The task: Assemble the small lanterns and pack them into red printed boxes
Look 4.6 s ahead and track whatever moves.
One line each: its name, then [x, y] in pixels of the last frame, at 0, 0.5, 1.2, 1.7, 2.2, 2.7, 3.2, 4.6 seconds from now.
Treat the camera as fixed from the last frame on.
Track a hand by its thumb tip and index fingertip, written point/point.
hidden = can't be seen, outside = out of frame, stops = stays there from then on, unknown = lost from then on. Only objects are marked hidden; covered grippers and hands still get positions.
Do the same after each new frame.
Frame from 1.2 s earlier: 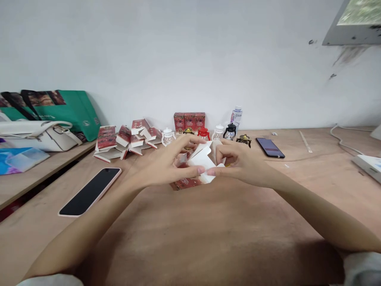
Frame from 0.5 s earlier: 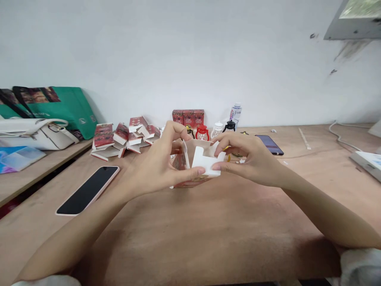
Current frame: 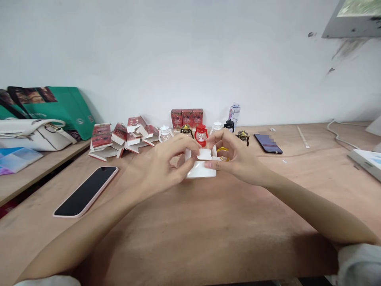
red printed box with white flaps: [198, 165] [200, 168] [189, 168] [190, 173] [194, 170] [195, 172] [196, 171] [193, 177]
left hand: [192, 158]/[197, 160] [191, 162]/[191, 168] [190, 144]/[176, 136] [186, 145]/[179, 147] [195, 150]/[200, 137] [194, 166]/[202, 133] [188, 144]/[200, 133] [194, 150]/[194, 118]
right hand: [205, 167]/[209, 146] [202, 173]/[220, 163] [199, 184]/[198, 148] [200, 185]/[194, 161] [202, 172]/[201, 148] [204, 169]/[206, 135] [205, 175]/[204, 156] [203, 183]/[200, 148]

